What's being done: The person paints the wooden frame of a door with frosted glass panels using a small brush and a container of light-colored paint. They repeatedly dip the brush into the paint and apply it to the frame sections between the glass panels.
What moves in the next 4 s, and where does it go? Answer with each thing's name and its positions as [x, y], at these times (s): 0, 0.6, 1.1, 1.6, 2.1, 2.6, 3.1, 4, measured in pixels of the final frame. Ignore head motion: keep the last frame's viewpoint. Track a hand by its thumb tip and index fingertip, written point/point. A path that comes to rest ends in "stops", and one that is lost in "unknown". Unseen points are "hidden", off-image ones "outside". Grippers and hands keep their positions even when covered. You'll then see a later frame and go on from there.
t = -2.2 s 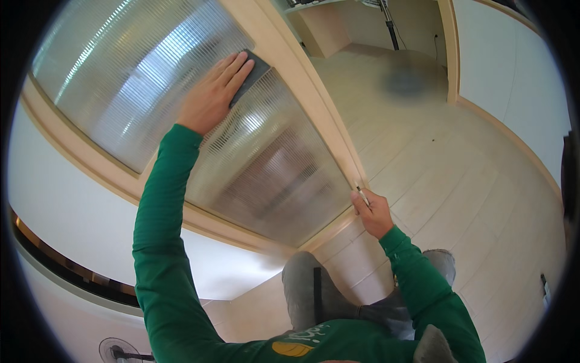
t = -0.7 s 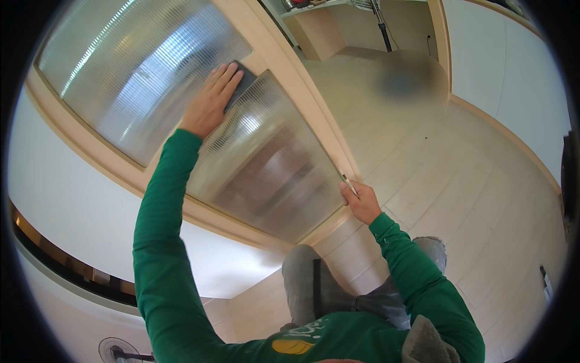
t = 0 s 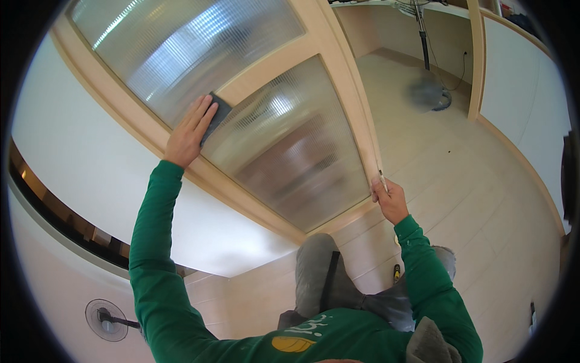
dark gray sandpaper pad: [214, 116] [236, 95] [249, 79] [186, 140] [202, 121] [289, 58] [304, 190] [362, 185]
small thin paintbrush: [384, 183] [373, 188] [370, 189] [373, 192] [367, 197] [366, 190] [361, 197] [400, 179]
left hand: [197, 128]/[215, 104] [224, 103]/[242, 80] [240, 88]/[260, 66] [175, 149]/[188, 126] [190, 127]/[207, 105] [270, 66]/[294, 46] [284, 208]/[303, 189] [205, 147]/[176, 131]
right hand: [374, 179]/[374, 193] [366, 188]/[368, 200] [360, 188]/[363, 200] [364, 191]/[366, 204] [359, 197]/[362, 210] [359, 190]/[362, 203] [346, 190]/[337, 194] [383, 177]/[380, 172]

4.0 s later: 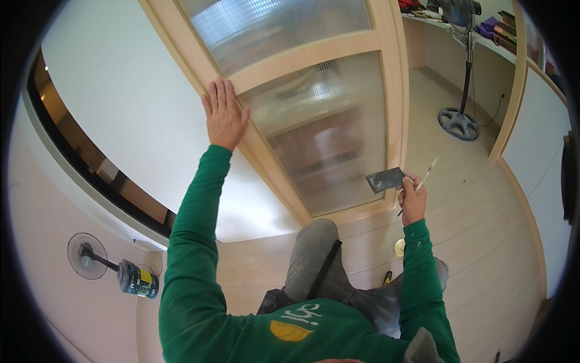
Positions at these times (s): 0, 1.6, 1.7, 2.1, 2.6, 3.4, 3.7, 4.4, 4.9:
dark gray sandpaper pad: [385, 180] [362, 232] [364, 238] [369, 248] [369, 248] [369, 248] [369, 248] hidden hidden
small thin paintbrush: [420, 185] hidden hidden [388, 200] [391, 201] [415, 278] outside hidden hidden
left hand: [249, 104]/[226, 81] [302, 258]/[290, 244] [306, 257]/[291, 241] [326, 241]/[315, 214] [341, 226]/[341, 220] [294, 329]/[291, 329] [318, 330]/[315, 330] [529, 310]/[520, 309] unknown
right hand: [405, 179]/[403, 173] [369, 225]/[377, 219] [372, 229]/[379, 223] [387, 214]/[394, 207] [390, 215]/[397, 210] [420, 285]/[425, 283] outside outside unknown

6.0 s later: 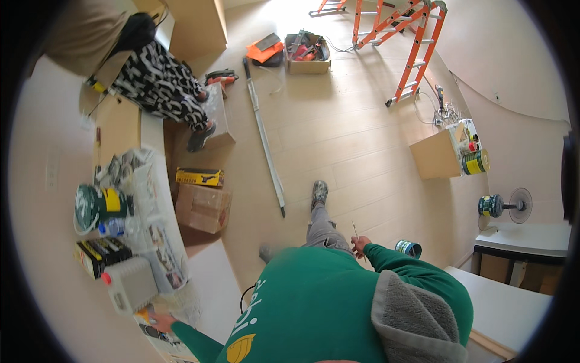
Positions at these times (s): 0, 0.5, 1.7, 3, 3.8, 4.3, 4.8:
small thin paintbrush: [356, 235] [352, 116] outside outside outside outside outside
wide yellow-handled paintbrush: [147, 315] [224, 181] outside outside outside outside outside
left hand: [150, 311]/[151, 320] [218, 208]/[219, 210] outside outside outside outside outside
right hand: [352, 236]/[352, 241] [350, 126]/[353, 130] outside outside outside outside outside

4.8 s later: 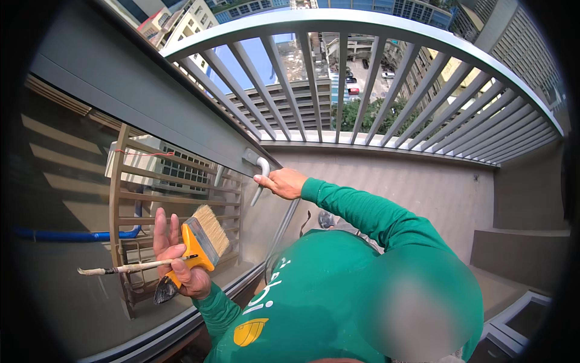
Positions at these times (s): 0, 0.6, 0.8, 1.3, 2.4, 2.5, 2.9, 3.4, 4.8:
small thin paintbrush: [136, 266] [143, 264] [132, 243] [114, 200] [111, 168] [110, 169] [128, 230] [274, 350] outside
wide yellow-handled paintbrush: [195, 250] [200, 232] [223, 232] [160, 178] [140, 174] [140, 178] [176, 233] [299, 339] outside
glass balcony door: [154, 218] [158, 210] [180, 240] [120, 181] [134, 178] [134, 182] [140, 219] [173, 286] hidden
thin red wire loop: [145, 152] [145, 152] [145, 164] hidden [133, 156] [130, 157] [132, 169] [156, 248] hidden
left hand: [174, 265]/[182, 247] [168, 261]/[168, 242] [175, 265]/[162, 260] [138, 187]/[146, 182] [131, 168]/[135, 166] [131, 165]/[136, 167] [161, 226]/[163, 219] [284, 339]/[279, 334] outside
right hand: [254, 180]/[271, 191] [179, 147]/[181, 146] [170, 170]/[167, 163] [167, 177]/[172, 181] [173, 171]/[179, 178] [174, 167]/[179, 174] [173, 149]/[178, 154] [270, 163]/[278, 159] outside

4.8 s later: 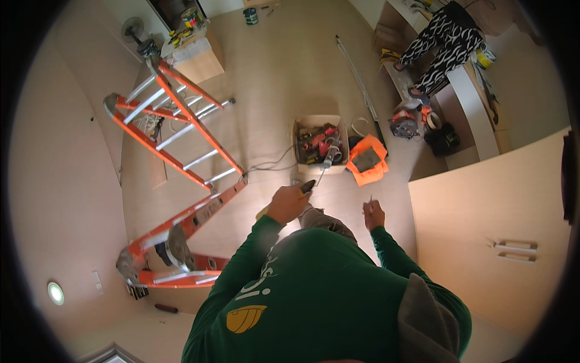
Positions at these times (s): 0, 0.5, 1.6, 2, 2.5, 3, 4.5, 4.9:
small thin paintbrush: [371, 204] hidden hidden [282, 12] outside outside outside outside
wide yellow-handled paintbrush: [285, 200] hidden hidden [210, 43] [233, 7] outside outside outside
left hand: [311, 195]/[301, 195] [241, 151]/[237, 155] [230, 40]/[230, 46] [215, 38]/[214, 45] [234, 5]/[231, 11] outside outside outside
right hand: [365, 207]/[367, 208] [345, 139]/[342, 146] [278, 34]/[283, 39] [275, 11]/[277, 14] outside outside outside outside

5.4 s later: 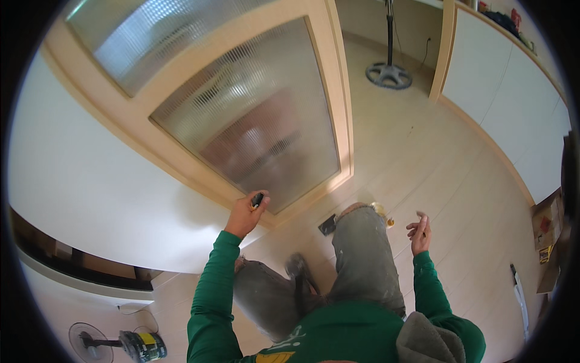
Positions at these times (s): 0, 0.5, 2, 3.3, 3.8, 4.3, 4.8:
small thin paintbrush: [423, 227] [391, 228] [381, 223] [381, 224] [381, 227] [384, 229] [391, 231]
wide yellow-handled paintbrush: [256, 201] [247, 221] [245, 227] [249, 227] stops
left hand: [269, 199]/[266, 195] [260, 211]/[261, 206] [258, 221]/[257, 218] [262, 222]/[260, 219] stops
right hand: [422, 215]/[416, 212] [390, 225]/[390, 224] [379, 223]/[380, 220] [379, 226]/[378, 222] [380, 231]/[379, 227] [383, 230]/[383, 227] [389, 230]/[389, 228]

